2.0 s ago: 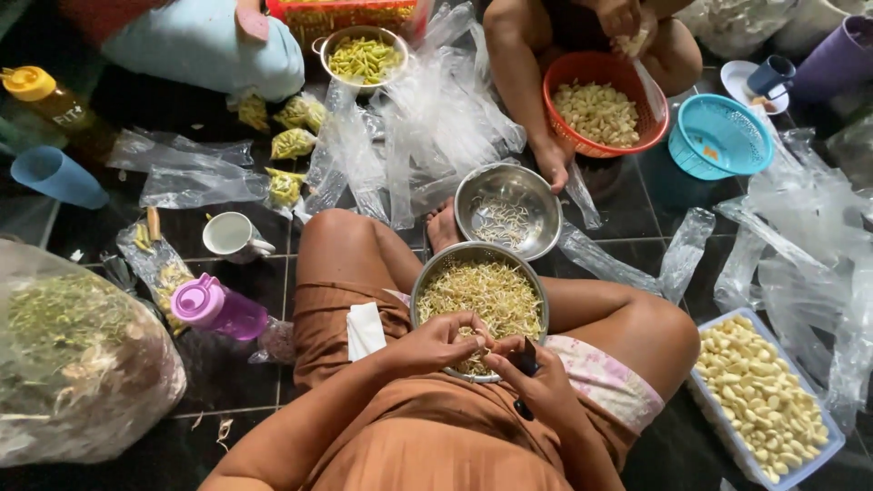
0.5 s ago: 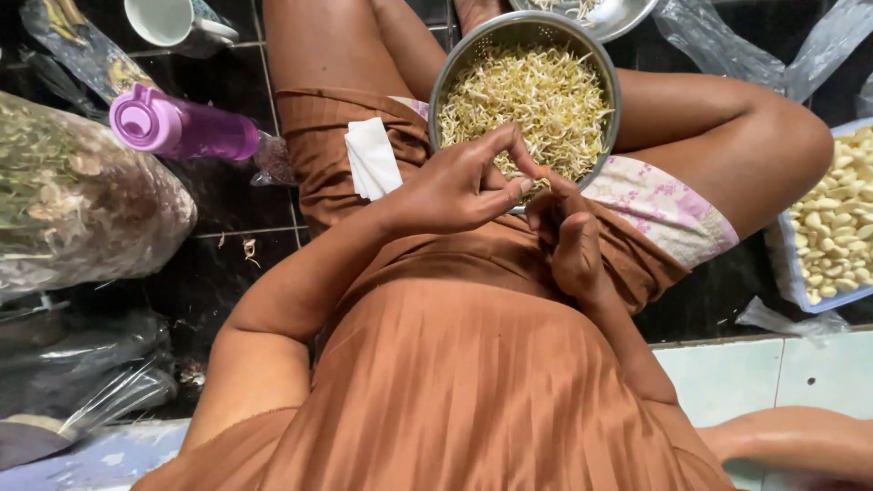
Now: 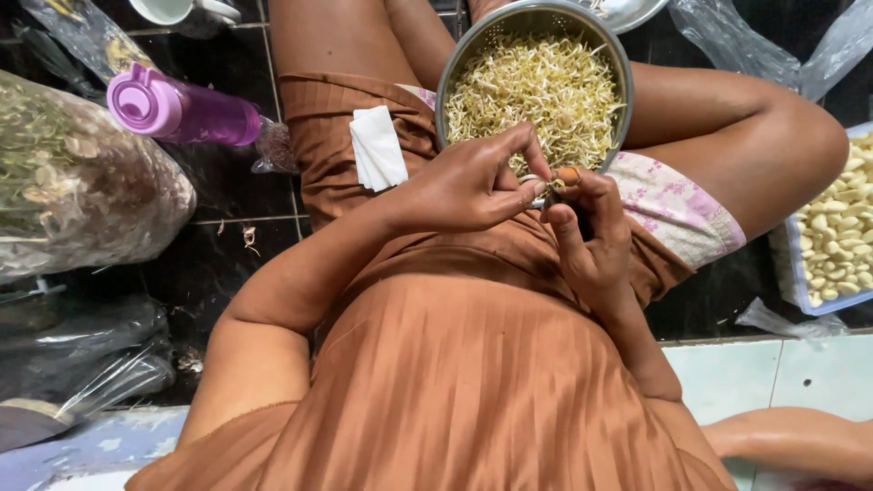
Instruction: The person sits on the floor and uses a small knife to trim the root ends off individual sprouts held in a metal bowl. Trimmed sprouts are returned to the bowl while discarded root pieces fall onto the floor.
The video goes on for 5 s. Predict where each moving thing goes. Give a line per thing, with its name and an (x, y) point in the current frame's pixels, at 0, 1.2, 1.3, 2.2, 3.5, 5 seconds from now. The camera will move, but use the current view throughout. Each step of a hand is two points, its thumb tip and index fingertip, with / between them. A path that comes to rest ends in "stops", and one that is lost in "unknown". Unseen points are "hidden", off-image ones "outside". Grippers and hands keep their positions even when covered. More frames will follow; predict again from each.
small blue-handled knife: (548, 199) (545, 205) (543, 203) (585, 186) hidden hidden
left hand: (532, 187)/(545, 172) (527, 197)/(539, 175) (525, 192)/(536, 173) (518, 183)/(530, 170) (471, 172)/(467, 93) (459, 147)/(473, 129)
right hand: (562, 209)/(564, 174) (553, 207)/(559, 179) (563, 200)/(563, 173) (527, 181)/(526, 179) (539, 53)/(536, 42) (495, 71)/(516, 49)

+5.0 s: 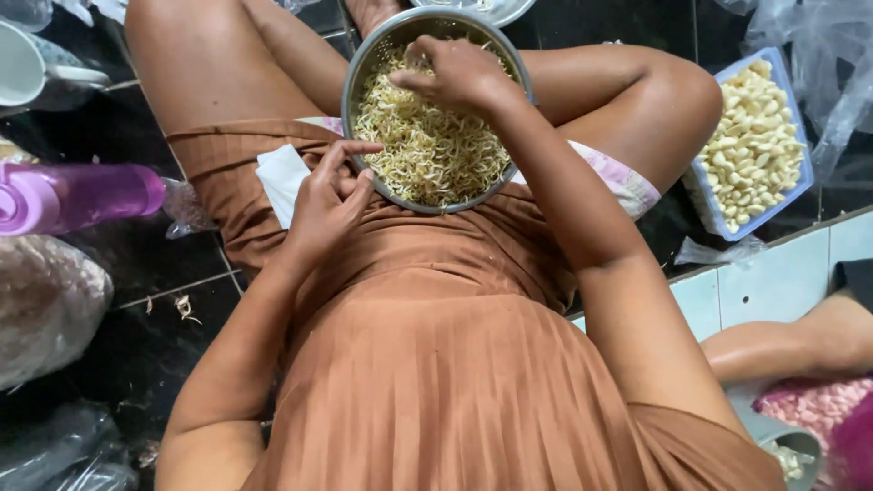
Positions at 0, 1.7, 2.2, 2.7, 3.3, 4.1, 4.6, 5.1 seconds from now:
small blue-handled knife: hidden hidden hidden hidden (709, 83) (579, 127) (457, 169) (436, 135)
gray plastic tub of vegetables: hidden (786, 434) hidden hidden outside outside outside hidden
left hand: (371, 171)/(381, 151) (472, 36)/(463, 42) (431, 17)/(425, 31) (393, 18)/(394, 37) (326, 59)/(339, 65) (336, 89)/(351, 92) (258, 134)/(274, 130) (235, 154)/(249, 153)

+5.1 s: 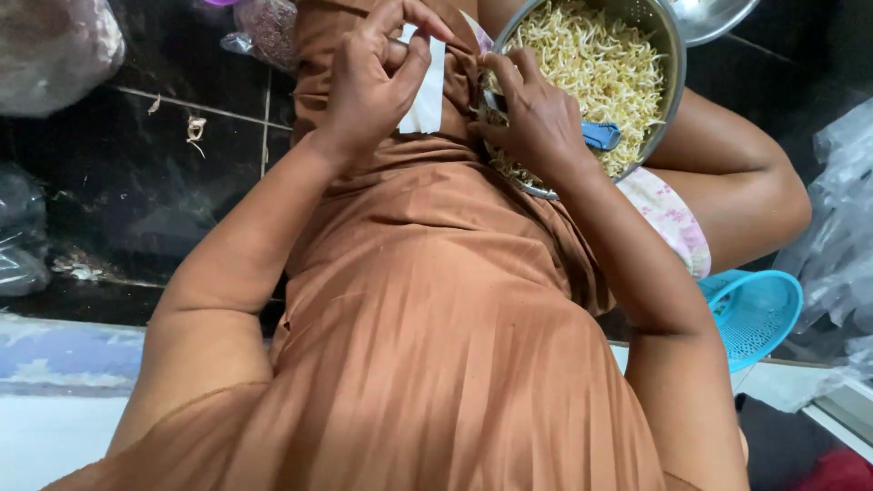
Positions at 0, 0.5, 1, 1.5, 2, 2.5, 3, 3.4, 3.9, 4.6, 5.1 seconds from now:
small blue-handled knife: (585, 132) (638, 144) (595, 177) (692, 137) (659, 131) (613, 160) (642, 212) (639, 215) (636, 219) (613, 222) (622, 235)
single bean sprout: hidden hidden hidden hidden hidden hidden (616, 151) (606, 161) (603, 172) (583, 185) (579, 186)
left hand: (433, 36)/(446, 45) (426, 61)/(443, 66) (440, 57)/(456, 66) (430, 64)/(445, 71) (423, 68)/(435, 78) (417, 69)/(430, 77) (522, 121)/(541, 119) (579, 150)/(605, 144) (589, 180)/(603, 173) (575, 185)/(586, 184) (574, 187)/(582, 190)
right hand: (477, 125)/(487, 70) (535, 91)/(546, 82) (544, 177)/(484, 157) (591, 97)/(586, 83) (619, 112)/(621, 104) (532, 104)/(532, 100) (610, 168)/(627, 144) (599, 173)/(632, 150) (588, 184)/(622, 164) (621, 228)/(626, 169) (587, 224)/(608, 182)

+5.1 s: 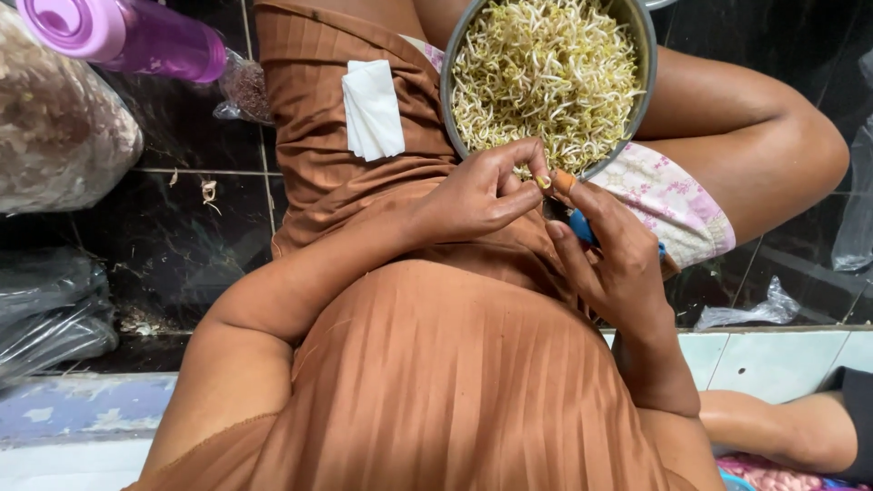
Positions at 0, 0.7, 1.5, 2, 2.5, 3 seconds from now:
small blue-handled knife: (582, 226) (579, 223) (583, 222) (601, 157) (592, 213) (575, 218)
single bean sprout: (543, 181) (547, 189) (554, 199) (543, 199) stops
left hand: (537, 183)/(547, 185) (544, 193)/(549, 193) (547, 204)/(555, 204) (537, 203)/(545, 205) (535, 201)/(539, 199) (532, 200)/(538, 195)
right hand: (547, 221)/(556, 175) (548, 220)/(553, 179) (552, 221)/(559, 185) (592, 171)/(574, 143) (536, 208)/(546, 192) (574, 219)/(551, 159)

